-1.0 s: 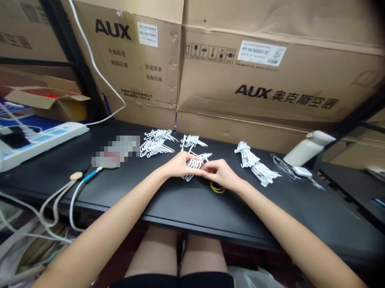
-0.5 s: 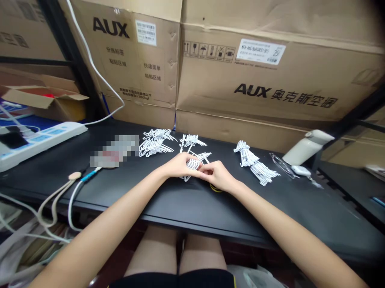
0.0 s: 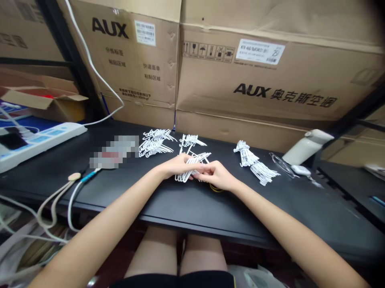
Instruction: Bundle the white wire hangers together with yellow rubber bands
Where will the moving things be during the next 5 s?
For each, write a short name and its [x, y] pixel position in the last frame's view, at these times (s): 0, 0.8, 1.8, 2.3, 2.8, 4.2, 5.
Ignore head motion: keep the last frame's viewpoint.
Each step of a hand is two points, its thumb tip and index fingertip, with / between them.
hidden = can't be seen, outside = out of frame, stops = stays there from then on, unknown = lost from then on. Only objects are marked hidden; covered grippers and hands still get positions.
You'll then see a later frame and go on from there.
bunch of small white hangers: [188, 170] [187, 170] [187, 168] [183, 157] [184, 156] [184, 159] [185, 161]
small white hanger: hidden hidden hidden [205, 158] [212, 156] [213, 157] [213, 147]
left hand: [206, 167]/[205, 173] [206, 161]/[206, 168] [205, 158]/[204, 165] [189, 137]/[191, 147] [191, 139]/[192, 149] [193, 141]/[193, 151] [197, 145]/[196, 156]
right hand: [195, 177]/[194, 179] [198, 172]/[201, 180] [199, 164]/[217, 173] [208, 161]/[210, 163] [217, 157]/[220, 163] [218, 151]/[219, 152] [227, 141]/[228, 141]

